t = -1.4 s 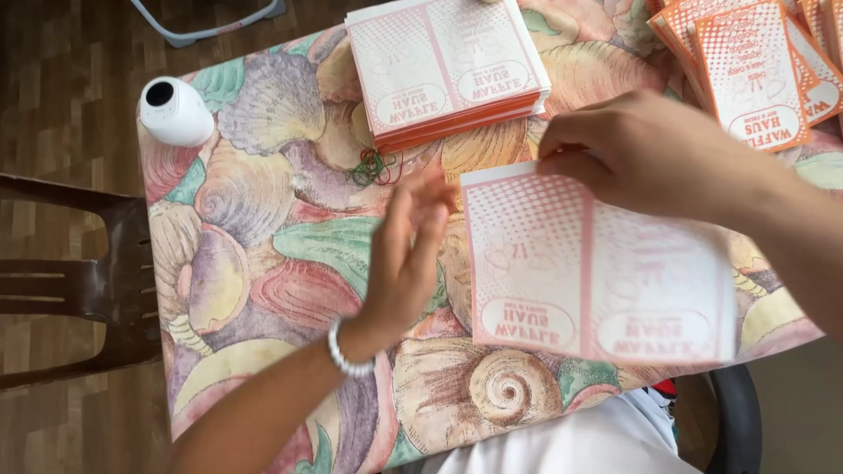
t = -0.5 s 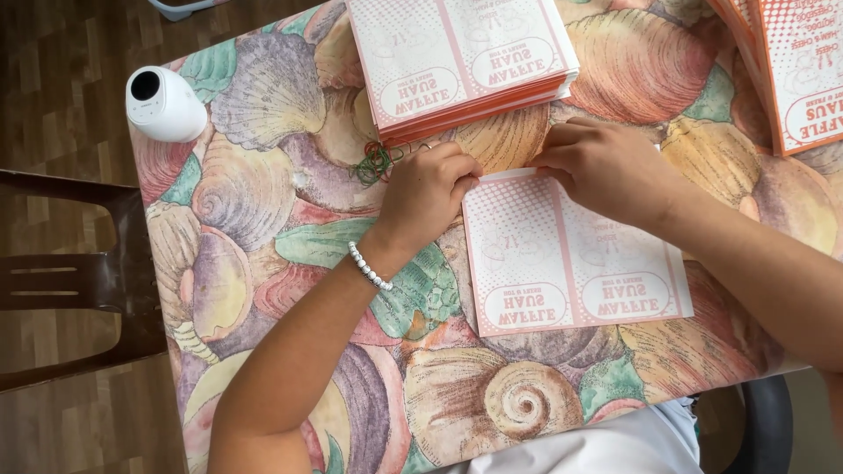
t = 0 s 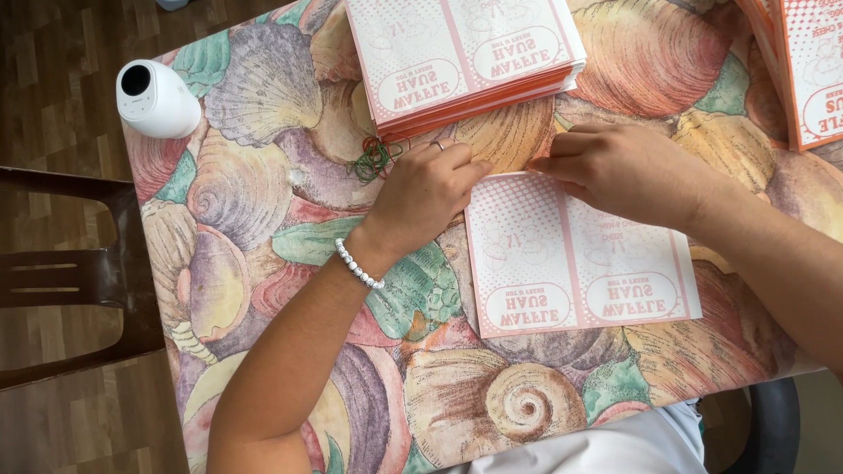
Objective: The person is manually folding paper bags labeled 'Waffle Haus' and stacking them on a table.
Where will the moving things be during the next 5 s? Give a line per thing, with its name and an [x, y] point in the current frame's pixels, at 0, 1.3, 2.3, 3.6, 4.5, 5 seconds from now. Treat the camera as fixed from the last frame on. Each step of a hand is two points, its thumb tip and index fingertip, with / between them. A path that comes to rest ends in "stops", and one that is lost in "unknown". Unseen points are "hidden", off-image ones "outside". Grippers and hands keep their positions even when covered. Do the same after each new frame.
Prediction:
bunch of white and pink Waffle Haus paper sheets: [577, 246] [579, 242] [559, 259] [580, 148] [588, 178] [578, 129]
left hand: [476, 178]/[489, 170] [490, 187]/[486, 178] [458, 202]/[445, 214] [438, 148]/[446, 128] [436, 95]/[451, 76] [448, 94]/[437, 135]
right hand: [556, 183]/[525, 170] [549, 185]/[518, 178] [707, 150]/[675, 163] [686, 115]/[688, 99] [825, 3]/outside [662, 135]/[687, 95]

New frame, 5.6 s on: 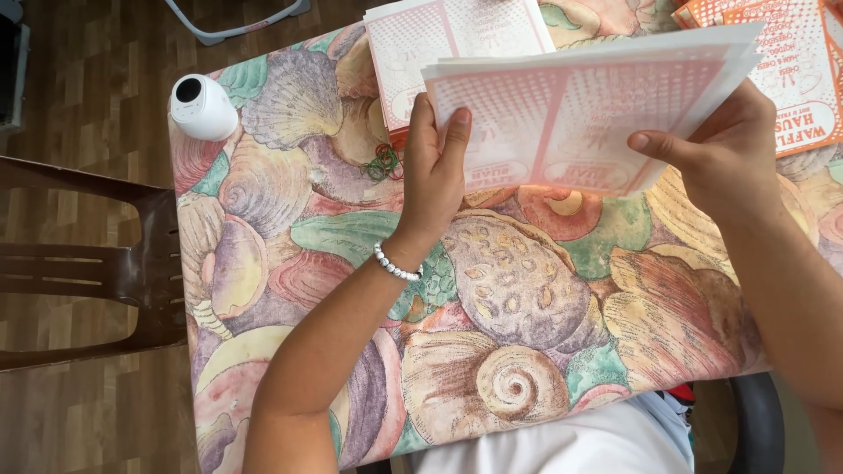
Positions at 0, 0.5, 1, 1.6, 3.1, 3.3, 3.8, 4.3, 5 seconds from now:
bunch of white and pink Waffle Haus paper sheets: [569, 121] [573, 120] [571, 121] [566, 118] [564, 110] [564, 109] [563, 107] [550, 108] [550, 253]
left hand: [462, 112]/[465, 98] [463, 120]/[468, 140] [457, 127]/[460, 149] [458, 131]/[461, 152] [462, 135]/[468, 139] [463, 134]/[466, 151] [464, 137]/[468, 157] [461, 139]/[465, 161] [454, 190]/[452, 174]
right hand: [638, 139]/[664, 81] [632, 131]/[658, 75] [635, 126]/[692, 39] [622, 127]/[643, 103] [618, 138]/[623, 124] [620, 137]/[623, 123] [624, 136]/[653, 55] [526, 49]/[527, 56] [495, 190]/[487, 187]

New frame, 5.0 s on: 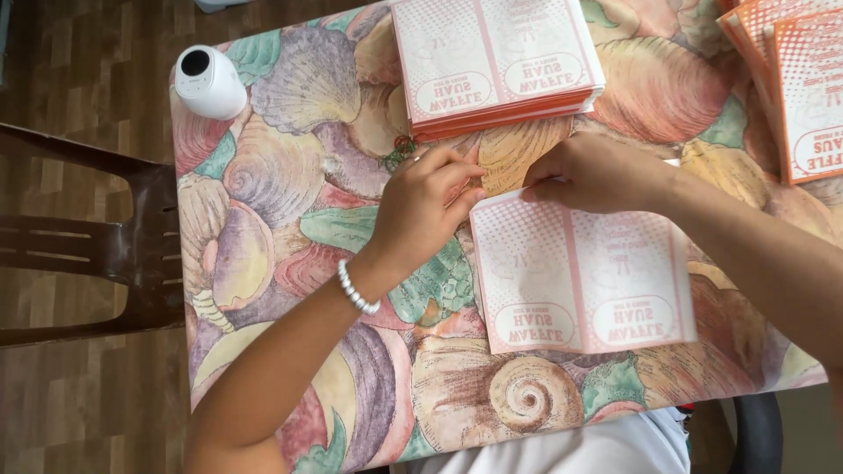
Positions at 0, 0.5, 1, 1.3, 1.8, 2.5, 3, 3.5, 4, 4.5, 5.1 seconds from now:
left hand: [482, 191]/[481, 174] [482, 200]/[487, 196] [483, 200]/[484, 201] [467, 189]/[466, 211] [481, 193]/[495, 192] [479, 204]/[471, 230] [484, 207]/[479, 220] [500, 228]/[524, 192] [497, 229]/[520, 196] [516, 228]/[537, 190] [527, 219]/[551, 186]
right hand: [524, 193]/[514, 189] [528, 192]/[519, 191] [531, 195]/[532, 190] [546, 186]/[529, 190] [562, 198]/[531, 194] [567, 205]/[525, 195] [567, 202]/[517, 196] [565, 211]/[528, 201] [605, 203]/[565, 191] [601, 199]/[563, 189] [626, 195]/[592, 187]

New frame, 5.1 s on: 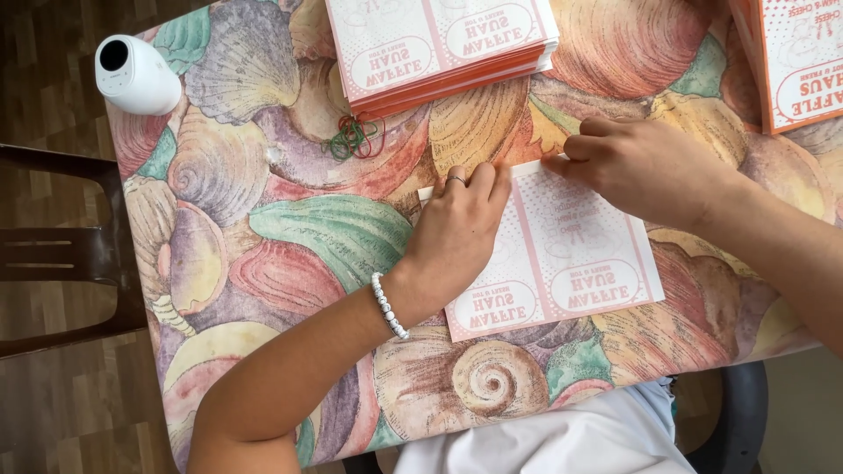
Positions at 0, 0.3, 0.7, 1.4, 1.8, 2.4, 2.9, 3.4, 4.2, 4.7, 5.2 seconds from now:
bunch of white and pink Waffle Haus paper sheets: [537, 242] [536, 243] [536, 242] [537, 242] [537, 241] [536, 241] [537, 238] [535, 243] [541, 243] [637, 143] [608, 167]
left hand: [480, 202]/[502, 164] [488, 202]/[510, 171] [506, 202]/[535, 159] [518, 191]/[545, 158] [528, 210]/[545, 158] [534, 190]/[552, 152] [534, 199]/[550, 157] [436, 219]/[455, 186] [533, 212]/[529, 152] [566, 167]/[545, 171] [517, 189]/[514, 192]
right hand: [587, 166]/[551, 160] [592, 164]/[569, 161] [603, 169]/[588, 160] [600, 167]/[579, 158] [596, 158]/[616, 164] [621, 162]/[581, 153] [584, 186]/[558, 166] [533, 191]/[516, 185] [625, 147]/[610, 144] [749, 58]/[737, 40] [648, 158]/outside

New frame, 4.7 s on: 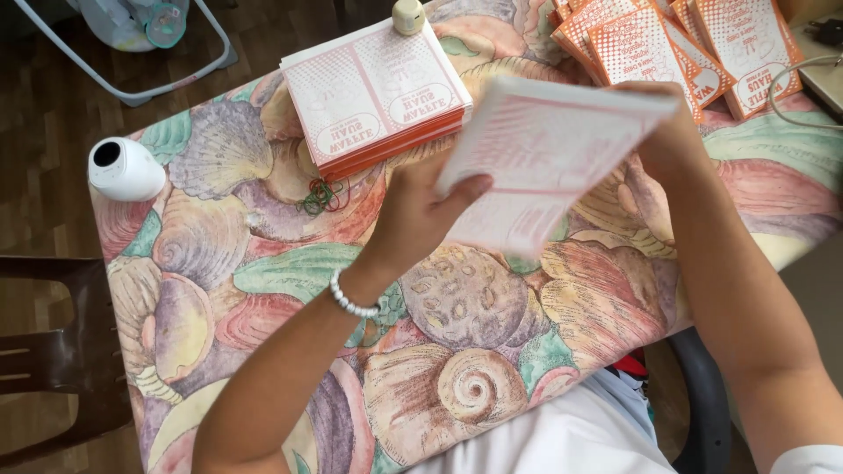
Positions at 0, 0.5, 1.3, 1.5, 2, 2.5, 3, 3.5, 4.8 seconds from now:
bunch of white and pink Waffle Haus paper sheets: [540, 165] [519, 180] [525, 183] [533, 217] [516, 265] stops
left hand: [486, 180]/[474, 188] [457, 205]/[458, 212] [462, 214]/[438, 250] [480, 240]/[456, 280] [453, 240]/[435, 217] [454, 251]/[428, 211] [455, 249]/[427, 205] [452, 249]/[423, 203] [456, 245]/[429, 197]
right hand: [603, 101]/[591, 91] [512, 146]/[520, 61] [408, 166]/[416, 160] [414, 156]/[422, 167] [438, 197]/[431, 192] [436, 195]/[433, 189] [441, 192]/[436, 187] [439, 198]/[437, 195] [468, 207]/[448, 204]

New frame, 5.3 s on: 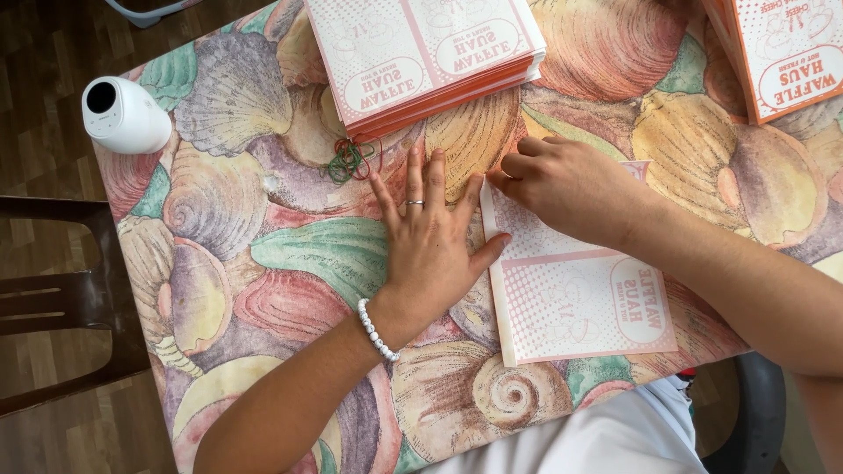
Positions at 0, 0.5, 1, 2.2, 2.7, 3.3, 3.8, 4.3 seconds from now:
bunch of white and pink Waffle Haus paper sheets: [577, 259] [580, 258] [580, 256] [577, 259] [577, 259] [580, 258] [576, 262] [596, 187]
left hand: [510, 236]/[483, 171] [508, 239]/[513, 172] [508, 239]/[508, 174] [523, 210]/[551, 163] [535, 200]/[562, 160] [534, 202]/[557, 166] [518, 213]/[519, 165] [540, 137]/[518, 126]
right hand: [521, 192]/[501, 181] [550, 173]/[558, 179] [551, 174]/[554, 181] [631, 183]/[588, 163] [628, 173]/[585, 163] [614, 174]/[589, 173] [640, 170]/[648, 176] [721, 35]/outside

